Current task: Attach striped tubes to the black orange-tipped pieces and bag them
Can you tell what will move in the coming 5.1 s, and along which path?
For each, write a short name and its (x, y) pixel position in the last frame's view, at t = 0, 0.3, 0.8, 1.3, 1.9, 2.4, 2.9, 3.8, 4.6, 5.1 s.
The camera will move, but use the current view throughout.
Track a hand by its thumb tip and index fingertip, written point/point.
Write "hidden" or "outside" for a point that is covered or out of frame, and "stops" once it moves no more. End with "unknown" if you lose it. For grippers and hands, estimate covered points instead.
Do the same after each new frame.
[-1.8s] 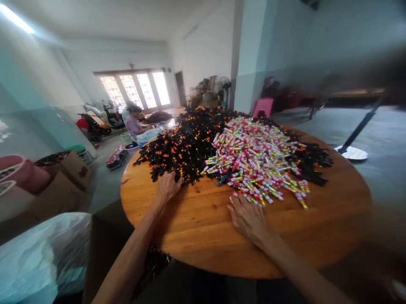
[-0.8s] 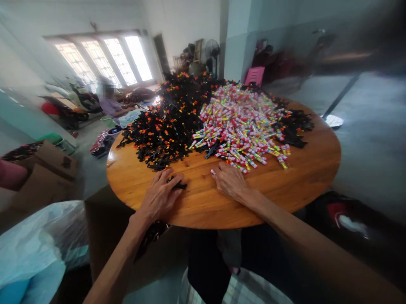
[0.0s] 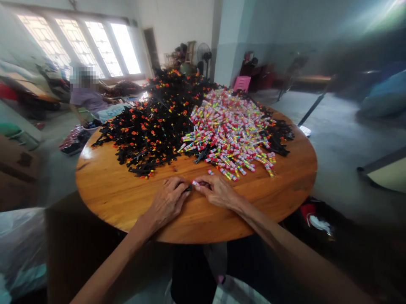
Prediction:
black orange-tipped piece: (187, 188) (188, 189) (188, 190) (191, 194) (90, 224) hidden hidden hidden hidden hidden
striped tube: (197, 183) (196, 186) (197, 188) (200, 192) (108, 203) hidden hidden hidden hidden hidden
black orange-tipped piece: hidden hidden hidden hidden hidden hidden (138, 162) (181, 182) (191, 188) (192, 193)
striped tube: hidden hidden hidden hidden (210, 174) (208, 178) (209, 175) (200, 181) (199, 185) (200, 190)
left hand: (187, 191)/(190, 190) (186, 192)/(189, 190) (187, 194)/(191, 193) (186, 196)/(193, 193) (99, 224)/(104, 215) (132, 169)/(128, 185) (135, 161)/(135, 172) (180, 183)/(182, 184) (190, 192)/(193, 191) (191, 195)/(195, 196)
right hand: (197, 187)/(192, 188) (197, 189)/(192, 189) (198, 191)/(192, 192) (200, 194)/(193, 195) (210, 176)/(210, 176) (211, 177)/(209, 179) (211, 182)/(206, 176) (201, 183)/(197, 182) (199, 187)/(193, 188) (200, 193)/(194, 194)

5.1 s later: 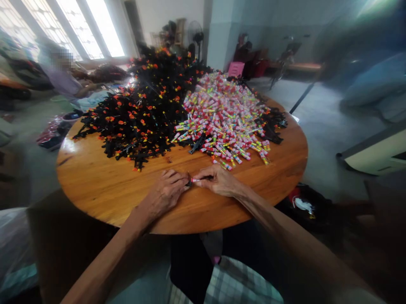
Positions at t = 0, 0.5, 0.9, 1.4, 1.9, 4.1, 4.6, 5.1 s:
black orange-tipped piece: (188, 184) (170, 181) (51, 238) hidden hidden hidden hidden hidden
striped tube: (197, 181) (181, 177) (65, 221) hidden hidden hidden hidden hidden
striped tube: hidden hidden (214, 163) (215, 165) (207, 167) hidden hidden hidden
black orange-tipped piece: hidden hidden hidden hidden hidden hidden (132, 162) (150, 180)
striped tube: hidden hidden hidden hidden hidden (208, 169) (206, 171) (206, 178)
left hand: (187, 186)/(192, 187) (171, 184)/(175, 182) (55, 230)/(53, 229) (151, 157)/(152, 155) (150, 154)/(149, 149) unknown

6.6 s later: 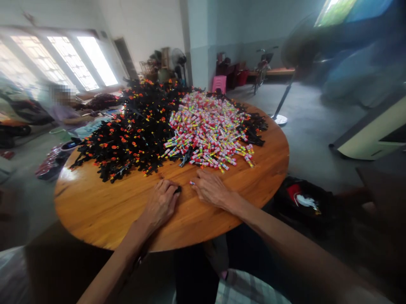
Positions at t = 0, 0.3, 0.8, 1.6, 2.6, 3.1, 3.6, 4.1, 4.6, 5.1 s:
black orange-tipped piece: (178, 190) (179, 191) (182, 192) (183, 194) (184, 193) (169, 202) hidden hidden hidden hidden
striped tube: (193, 184) (189, 185) (190, 187) (190, 189) (191, 190) (182, 196) hidden hidden hidden hidden
black orange-tipped piece: hidden hidden hidden hidden hidden hidden hidden (151, 175) (152, 185) (165, 180)
left hand: (177, 192)/(180, 191) (178, 193)/(183, 192) (181, 195)/(184, 195) (182, 198)/(188, 195) (179, 200)/(189, 194) (171, 204)/(177, 200) (114, 202)/(112, 197) (140, 183)/(145, 185) (146, 186)/(145, 182) (162, 183)/(168, 179)
right hand: (195, 187)/(195, 187) (190, 186)/(189, 190) (191, 189)/(185, 190) (191, 190)/(186, 192) (193, 196)/(195, 201) (191, 196)/(190, 192) (205, 165)/(197, 161) (198, 184)/(192, 181) (199, 181)/(198, 182) (196, 182)/(194, 182)

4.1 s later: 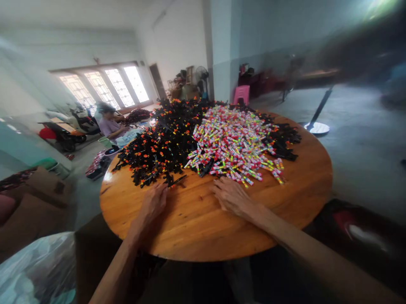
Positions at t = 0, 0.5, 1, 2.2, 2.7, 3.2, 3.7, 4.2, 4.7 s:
black orange-tipped piece: (174, 182) (175, 191) (187, 188) (178, 200) (181, 201) (178, 198) (185, 202) (192, 209) (189, 198)
striped tube: (214, 188) (217, 191) (215, 192) (187, 201) (189, 206) (186, 204) (206, 192) (213, 174) (216, 172)
black orange-tipped piece: hidden hidden hidden (176, 187) (175, 176) (172, 184) (169, 183) (165, 183) (165, 183)
left hand: (165, 189)/(169, 191) (171, 192)/(169, 188) (185, 191)/(190, 187) (177, 187)/(171, 194) (175, 180)/(173, 183) (169, 177)/(169, 181) (179, 195)/(184, 187) (188, 211)/(193, 207) (188, 206)/(190, 204)
right hand: (219, 196)/(213, 192) (220, 192)/(219, 193) (217, 193)/(215, 193) (196, 209)/(188, 205) (197, 213)/(189, 209) (192, 211)/(188, 204) (205, 193)/(202, 194) (212, 176)/(210, 176) (215, 181)/(210, 175)

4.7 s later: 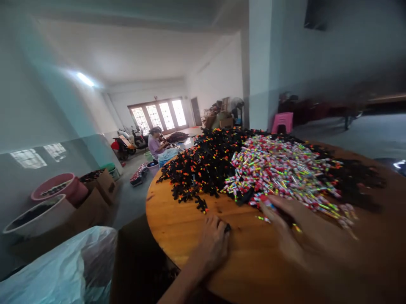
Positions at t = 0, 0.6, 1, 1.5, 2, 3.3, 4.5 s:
black orange-tipped piece: (226, 228) (241, 224) (246, 232) (247, 233) (246, 237) hidden hidden
striped tube: (270, 205) (261, 226) (255, 229) (255, 230) (254, 232) hidden hidden
black orange-tipped piece: (200, 203) (200, 203) (200, 203) (200, 203) (200, 203) (200, 203) (219, 215)
striped tube: hidden hidden hidden hidden hidden (264, 222) (254, 221)
left hand: (226, 237)/(228, 235) (240, 232)/(246, 231) (246, 237)/(251, 235) (246, 239)/(252, 236) (244, 242)/(253, 241) (149, 251)/(147, 249) (221, 217)/(222, 218)
right hand: (269, 214)/(262, 207) (258, 227)/(256, 230) (256, 230)/(252, 233) (256, 231)/(252, 233) (255, 236)/(251, 236) (265, 226)/(266, 226) (256, 224)/(253, 226)

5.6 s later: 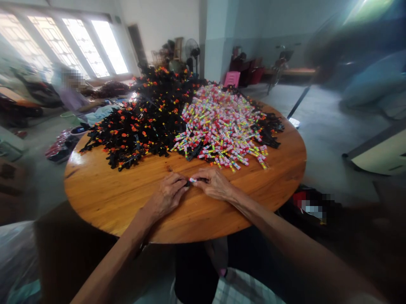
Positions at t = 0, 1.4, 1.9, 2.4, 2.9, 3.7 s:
black orange-tipped piece: (194, 152) (192, 153) (206, 148) (202, 166) (196, 193) (195, 192)
striped tube: hidden hidden hidden (209, 169) (209, 169) (204, 176)
right hand: (195, 182)/(190, 185) (198, 170)/(193, 166) (210, 163)/(207, 160) unknown

